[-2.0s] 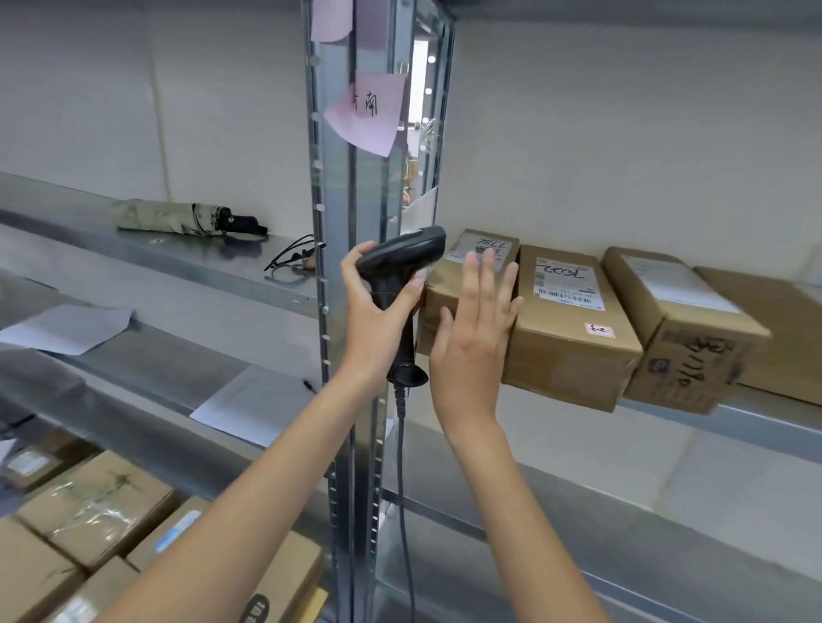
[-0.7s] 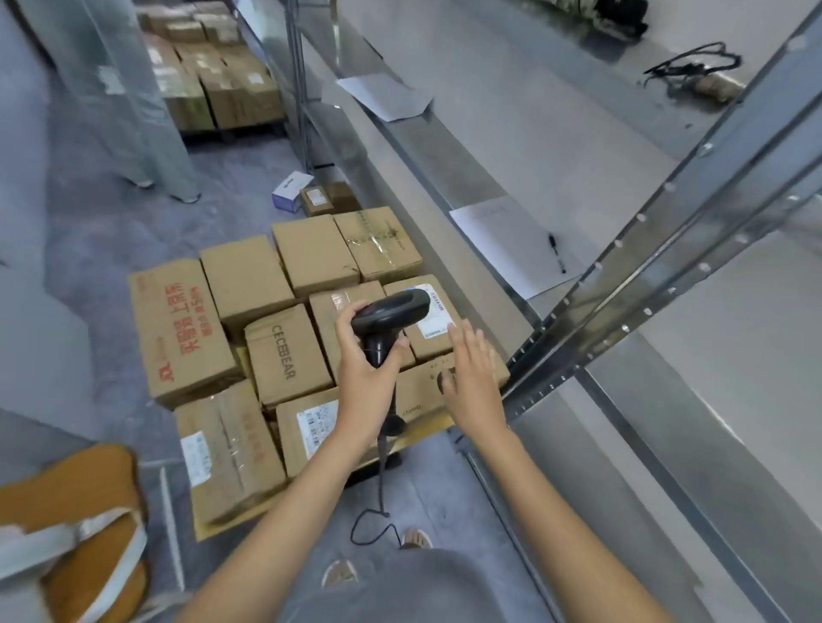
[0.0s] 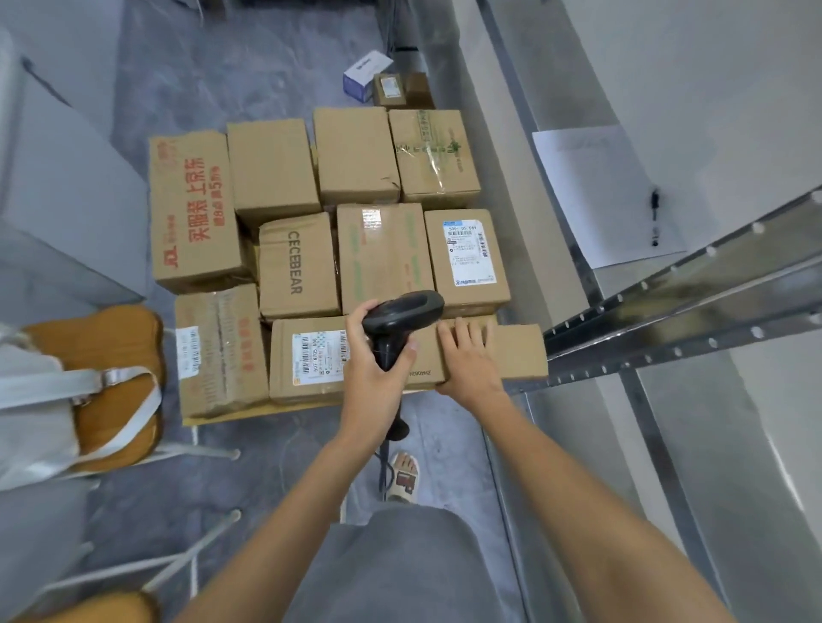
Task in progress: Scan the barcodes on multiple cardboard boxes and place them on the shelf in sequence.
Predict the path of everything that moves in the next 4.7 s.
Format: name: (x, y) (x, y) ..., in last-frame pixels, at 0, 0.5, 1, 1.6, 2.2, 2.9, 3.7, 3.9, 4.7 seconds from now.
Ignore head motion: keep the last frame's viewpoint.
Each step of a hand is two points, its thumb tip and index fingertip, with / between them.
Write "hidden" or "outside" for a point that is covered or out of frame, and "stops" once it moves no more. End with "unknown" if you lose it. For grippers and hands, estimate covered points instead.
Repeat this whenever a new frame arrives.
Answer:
black handheld barcode scanner: (396, 331) (401, 356) (415, 383) (431, 378) (441, 374) (451, 326) (491, 323) (490, 317) (559, 276)
long cardboard box with handwritten label: (478, 353) (483, 374) (478, 366) (491, 359) (505, 337) (536, 292) (546, 287) (547, 284) (611, 331)
left hand: (413, 343)/(381, 300) (422, 365)/(385, 328) (434, 379)/(398, 357) (450, 377)/(411, 350) (465, 376)/(434, 351) (475, 333)/(436, 284) (503, 330)/(485, 283) (505, 328)/(491, 277) (566, 292)/(563, 229)
right hand: (435, 381)/(442, 321) (445, 387)/(482, 337) (502, 356)/(503, 335) (462, 392)/(587, 319) (520, 366)/(588, 302) (521, 369)/(601, 308) (534, 365)/(611, 300) (537, 362)/(614, 297) (591, 382)/(704, 339)

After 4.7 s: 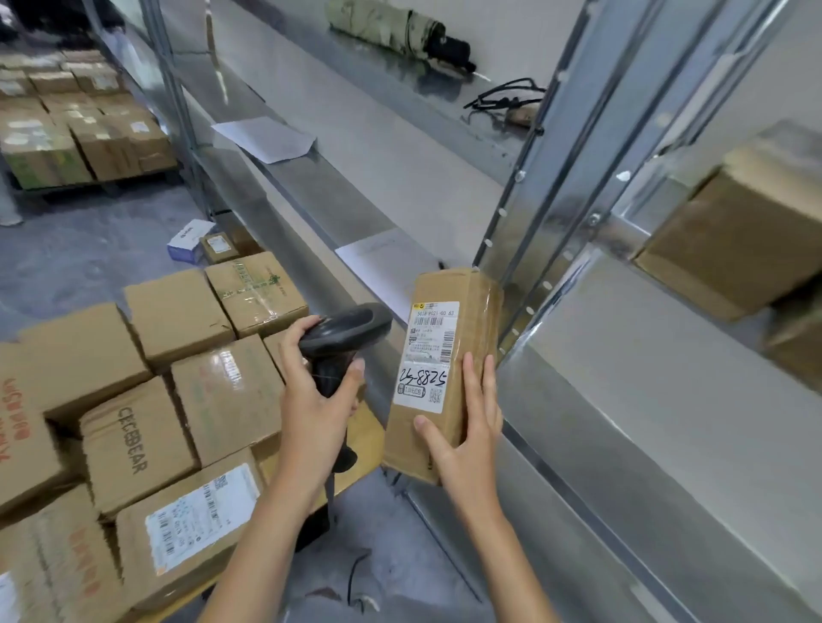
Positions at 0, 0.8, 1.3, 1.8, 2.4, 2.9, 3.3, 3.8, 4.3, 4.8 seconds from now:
black handheld barcode scanner: (340, 349) (534, 521) hidden hidden hidden hidden hidden hidden hidden hidden
long cardboard box with handwritten label: (443, 372) outside hidden hidden hidden hidden hidden hidden hidden hidden
left hand: (357, 358)/(321, 317) (550, 541)/(545, 473) unknown
right hand: (416, 418)/(465, 352) outside unknown

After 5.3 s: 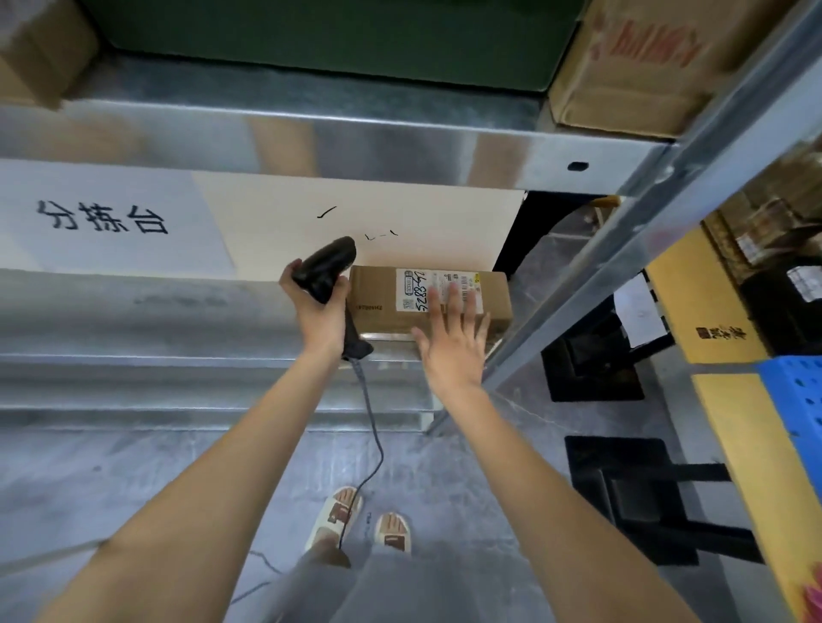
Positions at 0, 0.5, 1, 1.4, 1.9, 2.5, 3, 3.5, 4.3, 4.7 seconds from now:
black handheld barcode scanner: (325, 280) (274, 285) outside hidden hidden hidden hidden hidden outside outside
long cardboard box with handwritten label: (428, 302) (421, 311) (316, 329) hidden hidden hidden hidden hidden hidden hidden
left hand: (340, 279)/(302, 265) (285, 292)/(243, 266) outside unknown
right hand: (415, 325)/(436, 285) (390, 310)/(409, 265) outside unknown

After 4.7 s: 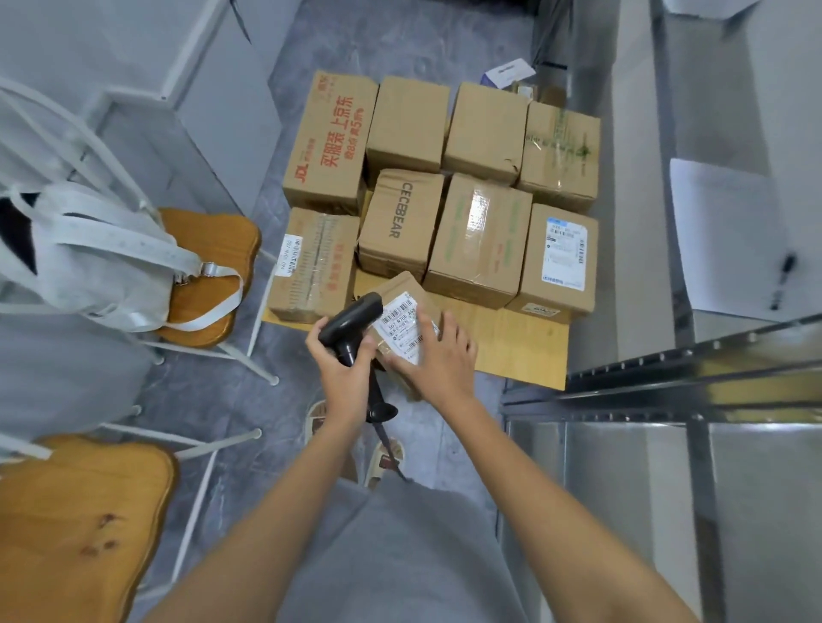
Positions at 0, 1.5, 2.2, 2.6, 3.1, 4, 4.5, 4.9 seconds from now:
black handheld barcode scanner: (349, 334) (396, 269) (401, 268) (412, 265) (424, 258) (490, 235) (544, 383) outside
wide cardboard box with large white label: (408, 331) (503, 274) (526, 266) (534, 266) (540, 261) (582, 283) (604, 507) outside
left hand: (370, 338)/(327, 318) (418, 284)/(374, 224) (425, 283)/(382, 220) (436, 282)/(392, 219) (445, 278)/(405, 213) (509, 259)/(484, 186) (548, 414)/(569, 336) outside
right hand: (383, 353)/(425, 305) (480, 297)/(553, 242) (504, 288)/(585, 236) (510, 289)/(594, 235) (517, 282)/(601, 228) (553, 300)/(651, 252) (564, 518)/(718, 590) outside

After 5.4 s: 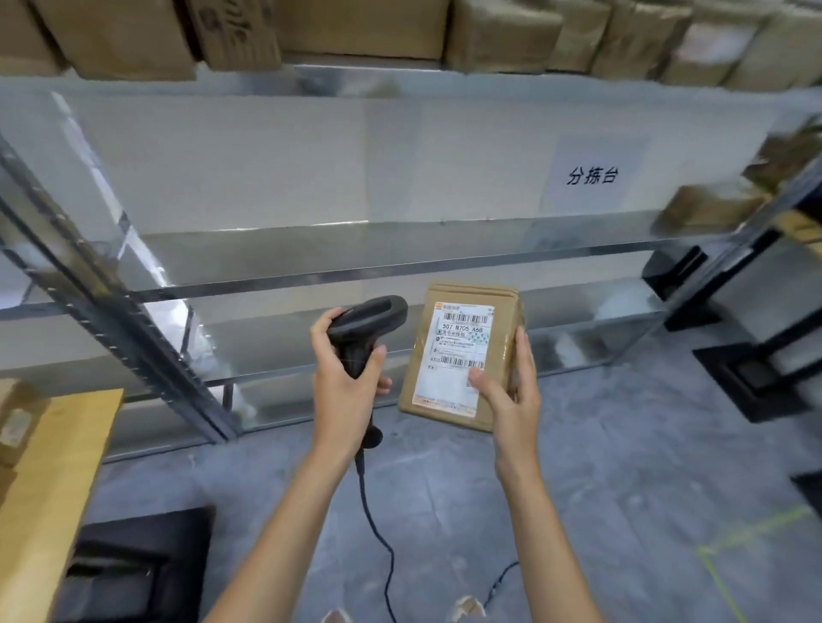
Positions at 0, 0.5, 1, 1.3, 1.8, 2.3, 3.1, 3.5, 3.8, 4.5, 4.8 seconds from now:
black handheld barcode scanner: (362, 334) (567, 317) (679, 301) (702, 265) (714, 220) (698, 197) (663, 203) (665, 197) (664, 192) (555, 215) (536, 319)
wide cardboard box with large white label: (462, 356) (648, 356) (737, 347) (752, 302) (756, 259) (731, 223) (705, 200) (699, 198) (707, 196) hidden hidden
left hand: (378, 342)/(351, 308) (577, 330)/(558, 293) (690, 313)/(672, 279) (709, 276)/(697, 246) (719, 228)/(711, 203) (707, 201)/(688, 189) (675, 204)/(652, 201) (677, 199)/(655, 195) (675, 194)/(652, 188) (559, 219)/(548, 205) (531, 313)/(532, 313)
right hand: (470, 373)/(514, 325) (662, 373)/(702, 334) (750, 361)/(790, 339) (768, 309)/(800, 295) (771, 263)/(795, 253) (746, 220)/(743, 212) (710, 213)/(703, 203) (703, 213)/(693, 206) (703, 203)/(695, 195) (567, 213)/(549, 189) (518, 295)/(487, 266)

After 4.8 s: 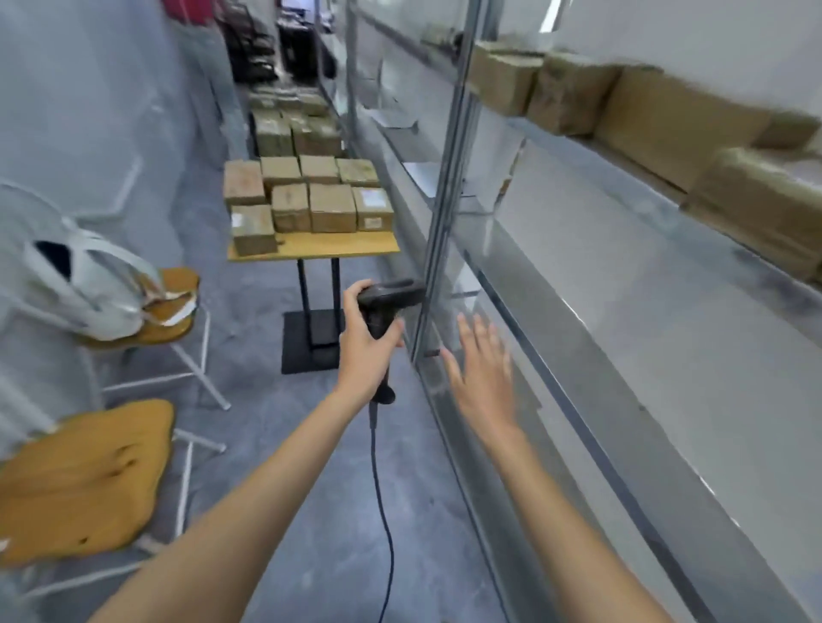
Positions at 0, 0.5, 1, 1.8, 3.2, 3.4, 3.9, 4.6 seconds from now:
black handheld barcode scanner: (385, 308) (280, 268) (297, 201) (219, 171) (193, 212) (189, 207) (187, 179) (211, 172)
taped cardboard box with label over its edge: (253, 229) (253, 229) (253, 229) (253, 229) (247, 220) (249, 224) (247, 193) (253, 175)
left hand: (399, 317)/(376, 282) (293, 275)/(262, 247) (307, 207)/(281, 183) (229, 176)/(208, 158) (205, 219)/(181, 202) (200, 215)/(175, 198) (200, 192)/(176, 164) (215, 192)/(199, 158)
right hand: (446, 346)/(465, 311) (345, 295)/(355, 263) (355, 220)/(361, 198) (265, 198)/(272, 185) (225, 237)/(242, 218) (230, 240)/(244, 222) (241, 199)/(250, 182) (255, 172)/(252, 159)

